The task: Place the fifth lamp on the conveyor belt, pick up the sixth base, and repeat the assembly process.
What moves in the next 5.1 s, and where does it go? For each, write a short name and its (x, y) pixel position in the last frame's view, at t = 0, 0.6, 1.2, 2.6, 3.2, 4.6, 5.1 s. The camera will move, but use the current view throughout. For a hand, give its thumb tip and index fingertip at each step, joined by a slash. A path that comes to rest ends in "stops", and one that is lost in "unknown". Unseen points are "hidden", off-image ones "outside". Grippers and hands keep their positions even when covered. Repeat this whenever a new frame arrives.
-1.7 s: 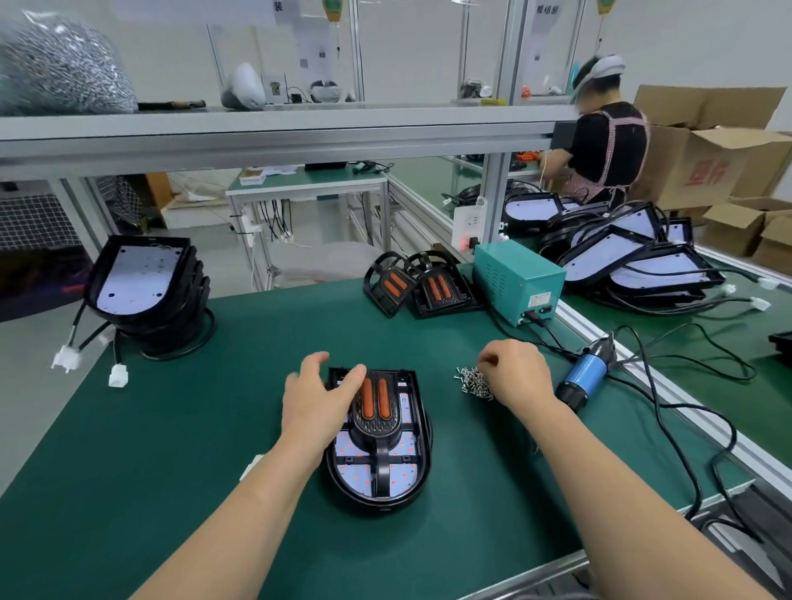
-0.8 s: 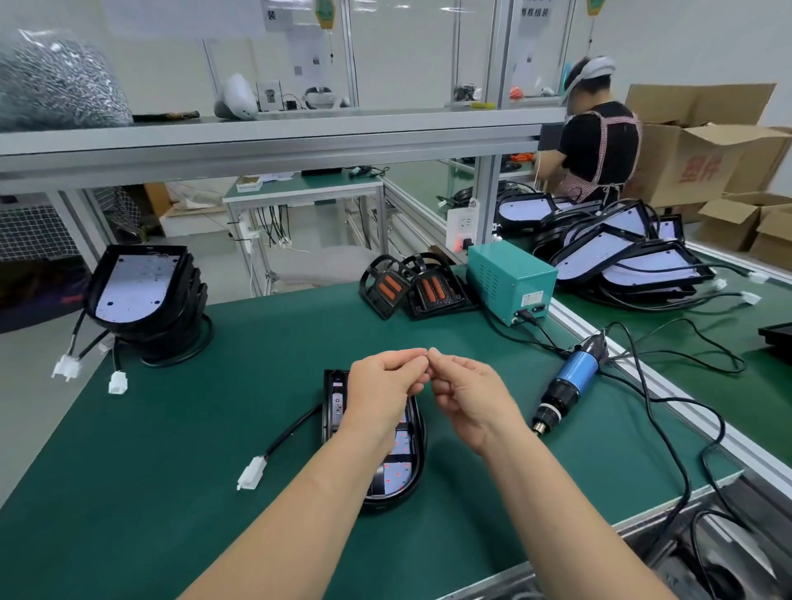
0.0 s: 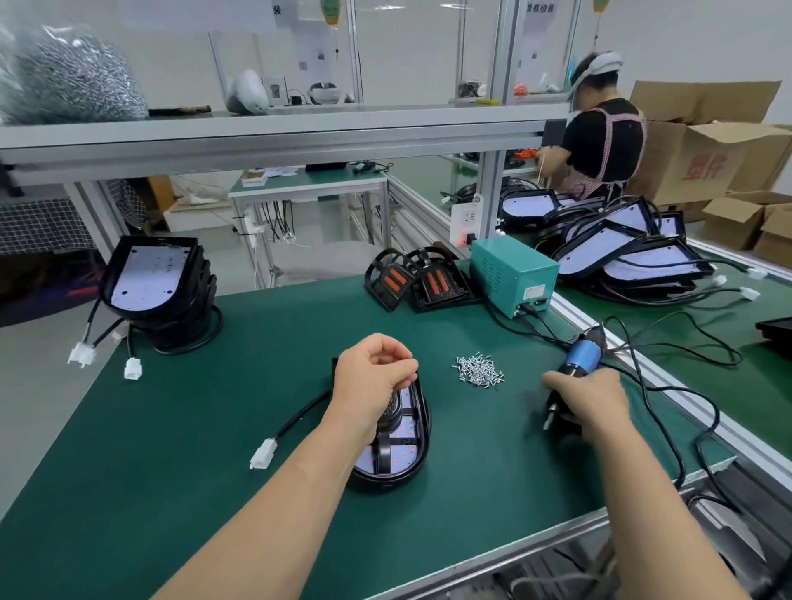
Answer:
blue and black electric screwdriver: (582, 358) (577, 310) (474, 223) (445, 262) (455, 250) (418, 249) (414, 255)
black lamp with orange strips: (389, 422) (389, 422) (389, 422) (389, 422) (389, 422) (367, 430) (364, 424)
small silver screw: (415, 364) (398, 366) (382, 373) (343, 370) (368, 387) (380, 359) (377, 364)
left hand: (413, 369)/(407, 361) (391, 369)/(391, 363) (374, 375)/(377, 372) (344, 378)/(342, 372) (374, 400)/(367, 379) (365, 387)/(335, 372) (365, 385)/(335, 372)
right hand: (546, 382)/(575, 387) (574, 290)/(543, 288) (432, 223)/(444, 223) (428, 243)/(442, 247) (421, 253)/(436, 248) (392, 244)/(408, 232) (392, 237)/(404, 238)

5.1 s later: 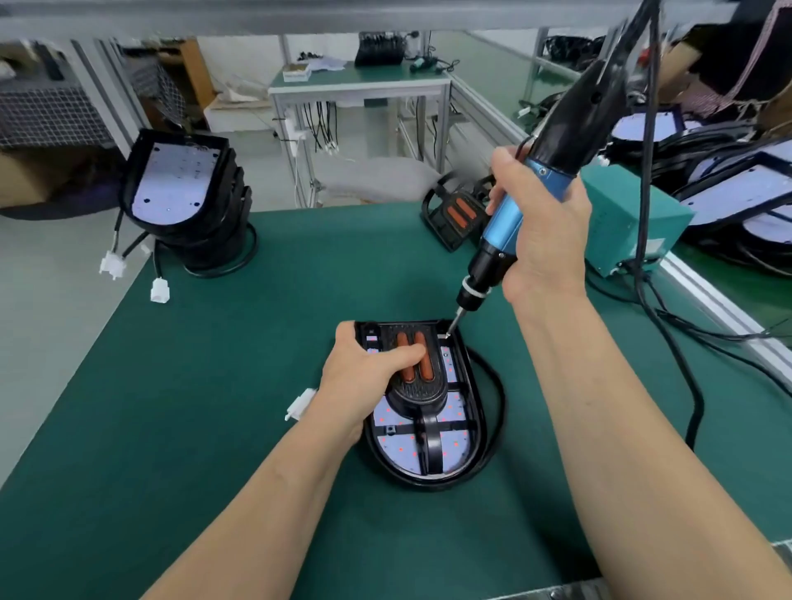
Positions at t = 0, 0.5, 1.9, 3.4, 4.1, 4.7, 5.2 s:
blue and black electric screwdriver: (535, 192) (514, 201) (493, 200) (518, 216) (671, 313) (669, 316) (667, 306)
black lamp with orange strips: (418, 398) (419, 401) (420, 401) (422, 403) (447, 417) stops
left hand: (423, 353)/(385, 328) (424, 355)/(387, 330) (424, 354)/(386, 328) (422, 353)/(386, 330) (480, 303)/(479, 296) (518, 319)/(524, 325) (495, 319)/(504, 317)
right hand: (492, 159)/(511, 162) (470, 175)/(490, 174) (455, 172)/(474, 173) (477, 191)/(493, 180) (682, 274)/(681, 288) (680, 277)/(677, 288) (679, 265)/(677, 280)

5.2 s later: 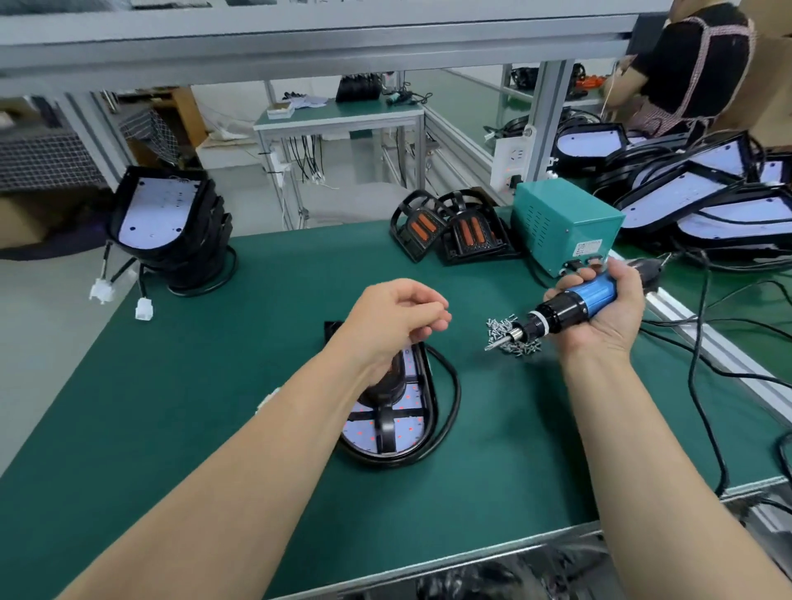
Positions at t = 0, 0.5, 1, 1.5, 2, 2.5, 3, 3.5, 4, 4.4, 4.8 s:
blue and black electric screwdriver: (592, 294) (560, 258) (536, 252) (531, 253) (527, 255) (521, 239) (486, 191) (442, 254) (437, 265) (428, 271) (429, 282)
black lamp with orange strips: (384, 391) (384, 391) (384, 391) (384, 391) (384, 391) (384, 391) (384, 391) (377, 390) (368, 388) (362, 385) (356, 386)
small silver screw: (445, 306) (392, 354) (386, 349) (394, 345) (399, 349) (393, 342) (386, 334) (391, 389) (393, 398) (391, 404) (391, 412)
left hand: (438, 312)/(443, 309) (392, 369)/(396, 354) (389, 369)/(393, 351) (400, 361)/(400, 351) (398, 358)/(395, 350) (390, 350)/(393, 337) (372, 352)/(373, 313) (385, 351)/(337, 331) (384, 350)/(346, 336) stops
right hand: (598, 257)/(597, 270) (566, 201)/(566, 220) (537, 197)/(541, 214) (532, 203)/(536, 215) (525, 204)/(530, 215) (510, 192)/(523, 202) (458, 145)/(471, 151) (404, 230)/(419, 229) (396, 243)/(408, 242) (387, 251)/(399, 251) (392, 271)/(402, 270)

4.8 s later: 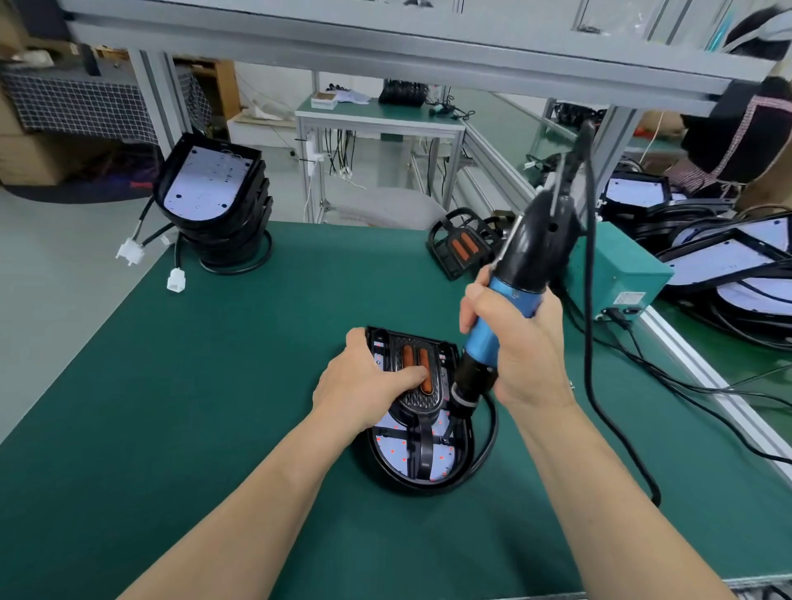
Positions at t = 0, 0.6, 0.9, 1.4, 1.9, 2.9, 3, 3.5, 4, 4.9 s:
blue and black electric screwdriver: (505, 312) (637, 287) (644, 370) (641, 371) (635, 371) (636, 370) (635, 370) (639, 329) (577, 271) (557, 280)
black lamp with orange strips: (416, 407) (434, 419) (434, 385) stops
small silver screw: hidden hidden hidden hidden hidden hidden hidden (429, 362) (407, 366) (406, 362)
left hand: (429, 366)/(383, 345) (429, 370)/(379, 351) (439, 338)/(389, 292) (519, 354)/(507, 352) (504, 356)/(516, 360) (532, 366)/(541, 360) (528, 360)/(545, 350) (428, 372)/(428, 359) (413, 384)/(414, 365) (398, 372)/(406, 360)
right hand: (465, 292)/(480, 295) (636, 237)/(630, 233) (653, 326)/(649, 331) (652, 334)/(644, 337) (644, 337)/(638, 338) (644, 335)/(638, 340) (644, 335)/(639, 340) (649, 285)/(647, 294) (581, 207)/(584, 211) (559, 227)/(570, 239)

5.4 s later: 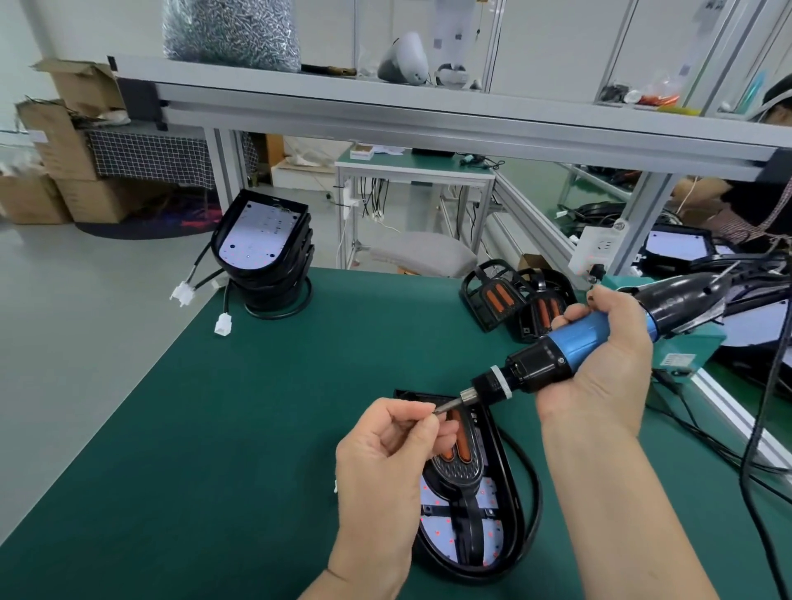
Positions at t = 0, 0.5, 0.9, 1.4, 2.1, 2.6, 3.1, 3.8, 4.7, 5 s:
blue and black electric screwdriver: (585, 338) (508, 284) (479, 281) (474, 281) (476, 282) (467, 288) (454, 299) (679, 414) (703, 465) (702, 461)
small silver screw: (436, 412) (418, 403) (412, 401) (410, 404) (412, 406) (410, 407) hidden hidden hidden hidden
left hand: (434, 419)/(441, 408) (466, 435)/(407, 422) (457, 436)/(418, 420) (456, 435)/(422, 413) (456, 434)/(422, 412) (455, 435)/(421, 414) (457, 435)/(420, 415) (459, 436)/(423, 414) (553, 442)/(563, 438) (555, 435)/(566, 444)
right hand: (585, 286)/(593, 301) (479, 251)/(493, 252) (450, 260)/(464, 257) (443, 260)/(456, 258) (444, 259)/(457, 257) (437, 264)/(451, 265) (420, 284)/(430, 288) (685, 363)/(680, 374) (715, 422)/(706, 429) (716, 421)/(706, 429)

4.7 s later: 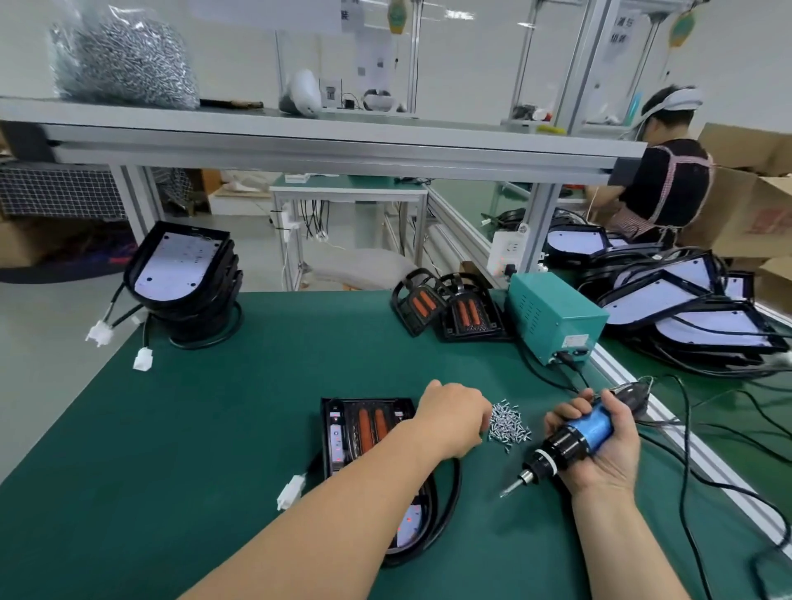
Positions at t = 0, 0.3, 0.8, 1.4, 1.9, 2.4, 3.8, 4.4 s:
blue and black electric screwdriver: (592, 427) (591, 424) (533, 369) (487, 353) (487, 354) (479, 355) (375, 345) (360, 354)
black lamp with orange strips: (369, 443) (369, 443) (369, 443) (369, 443) (369, 443) (369, 443) (368, 480) (372, 477)
small silver screw: hidden hidden (378, 449) (359, 442) (357, 440) (347, 436) (333, 505) (325, 508)
left hand: (472, 428)/(482, 423) (471, 421)/(480, 428) (376, 455)/(381, 447) (353, 450)/(358, 438) (350, 449)/(355, 438) (345, 444)/(348, 427) (367, 429)/(337, 435) (360, 433)/(332, 440)
right hand: (597, 389)/(591, 396) (598, 388)/(591, 396) (538, 323)/(536, 335) (485, 301)/(489, 314) (483, 305)/(490, 319) (473, 309)/(483, 318) (334, 325)/(352, 323) (321, 342)/(333, 342)

